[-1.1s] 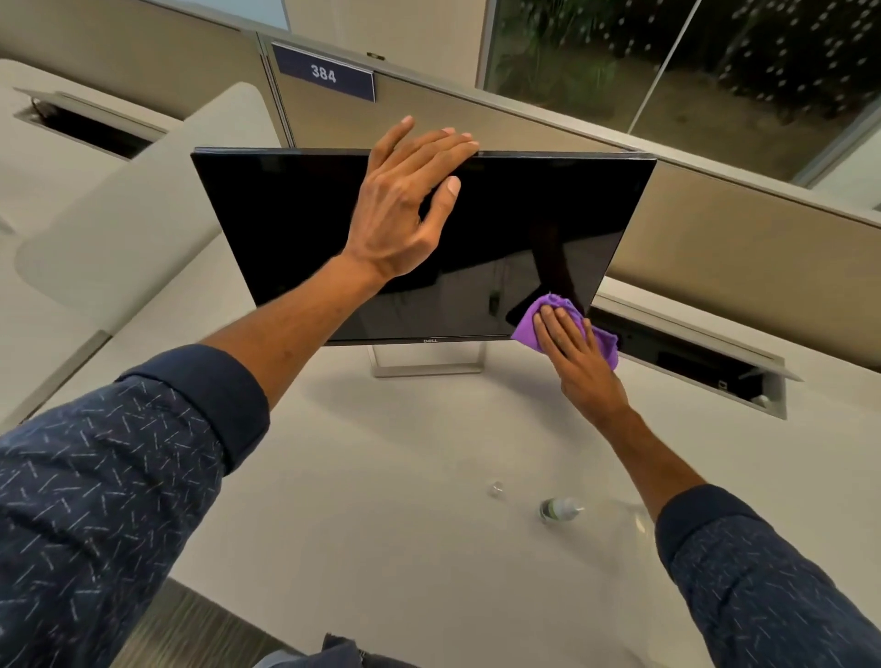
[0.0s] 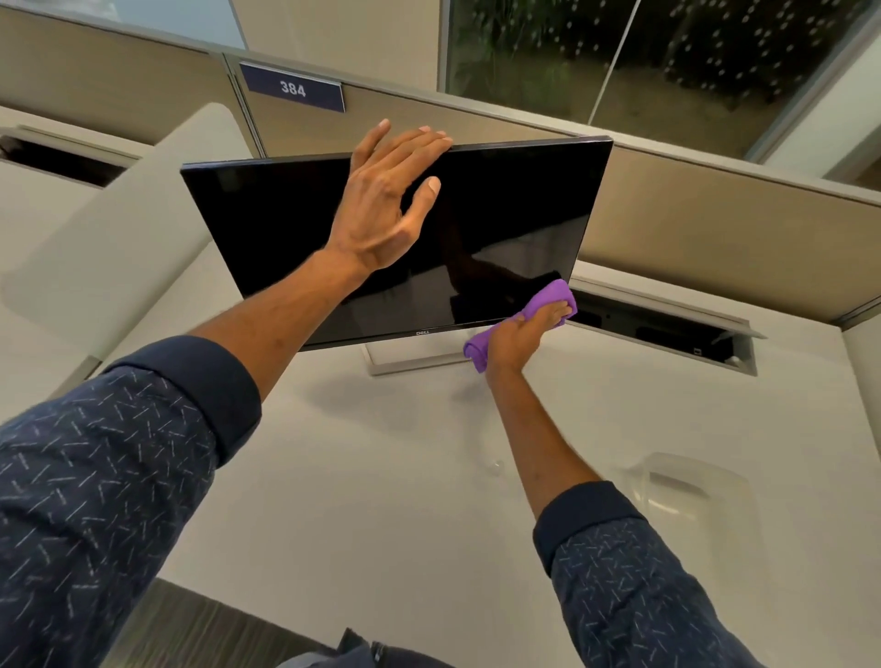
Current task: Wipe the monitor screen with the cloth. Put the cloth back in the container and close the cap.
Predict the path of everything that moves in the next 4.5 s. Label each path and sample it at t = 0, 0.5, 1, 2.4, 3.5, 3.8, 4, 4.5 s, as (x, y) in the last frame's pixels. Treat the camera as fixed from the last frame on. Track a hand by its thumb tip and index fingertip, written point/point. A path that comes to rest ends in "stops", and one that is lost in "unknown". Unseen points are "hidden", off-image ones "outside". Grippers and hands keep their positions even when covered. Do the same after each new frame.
purple cloth: (523, 322) (503, 311) (438, 322) (247, 430) (488, 472) (607, 493) (675, 518) (711, 566)
left hand: (434, 174)/(444, 132) (407, 181)/(424, 127) (246, 192)/(259, 141) (225, 235)/(210, 165) (460, 453)/(458, 435) (576, 473)/(554, 448) (649, 495)/(618, 468) (695, 559)/(670, 530)
right hand: (522, 312)/(565, 287) (493, 311)/(543, 305) (421, 326)/(475, 317) (214, 414)/(224, 406) (527, 499)/(541, 487) (689, 501)/(704, 482) (770, 539)/(777, 505) (778, 580)/(778, 571)

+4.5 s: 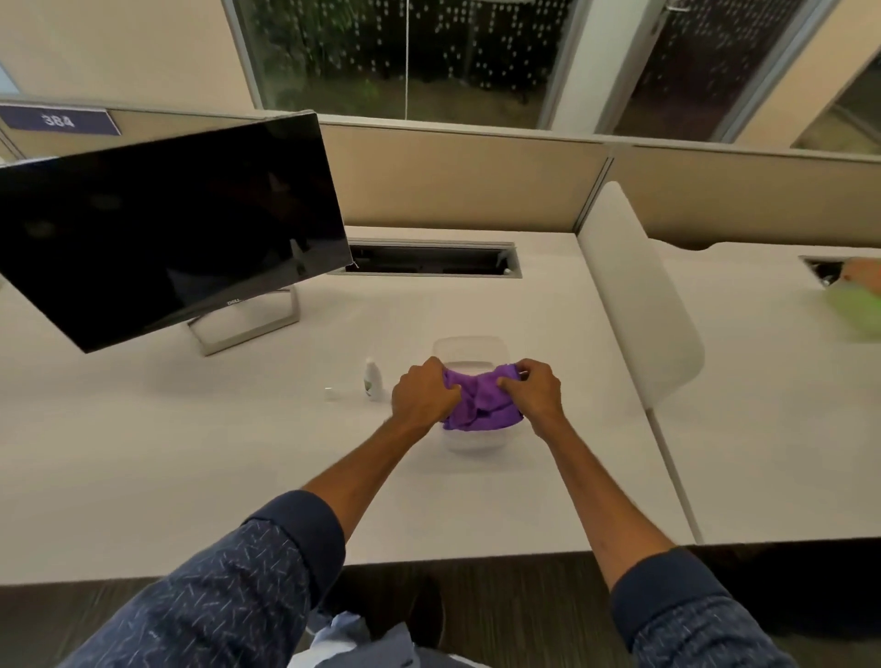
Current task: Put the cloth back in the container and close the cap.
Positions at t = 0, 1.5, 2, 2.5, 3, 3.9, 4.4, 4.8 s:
small spray bottle: (372, 380) (372, 380) (372, 379) (372, 378) (373, 370) (395, 344) (403, 349) (430, 333)
small clear bottle cap: (330, 394) (330, 394) (329, 391) (328, 389) (337, 360) (395, 315) (401, 321) (433, 308)
left hand: (452, 388)/(440, 379) (479, 422)/(456, 432) (377, 392)/(383, 356) (320, 393)/(325, 365) (331, 356)/(334, 352) (387, 314)/(391, 305) (399, 328)/(399, 312) (418, 311)/(412, 292)
right hand: (504, 382)/(510, 380) (503, 417)/(503, 414) (430, 367)/(411, 357) (365, 391)/(375, 361) (360, 380)/(371, 375) (378, 347)/(394, 347) (387, 353)/(401, 351) (414, 335)/(431, 327)

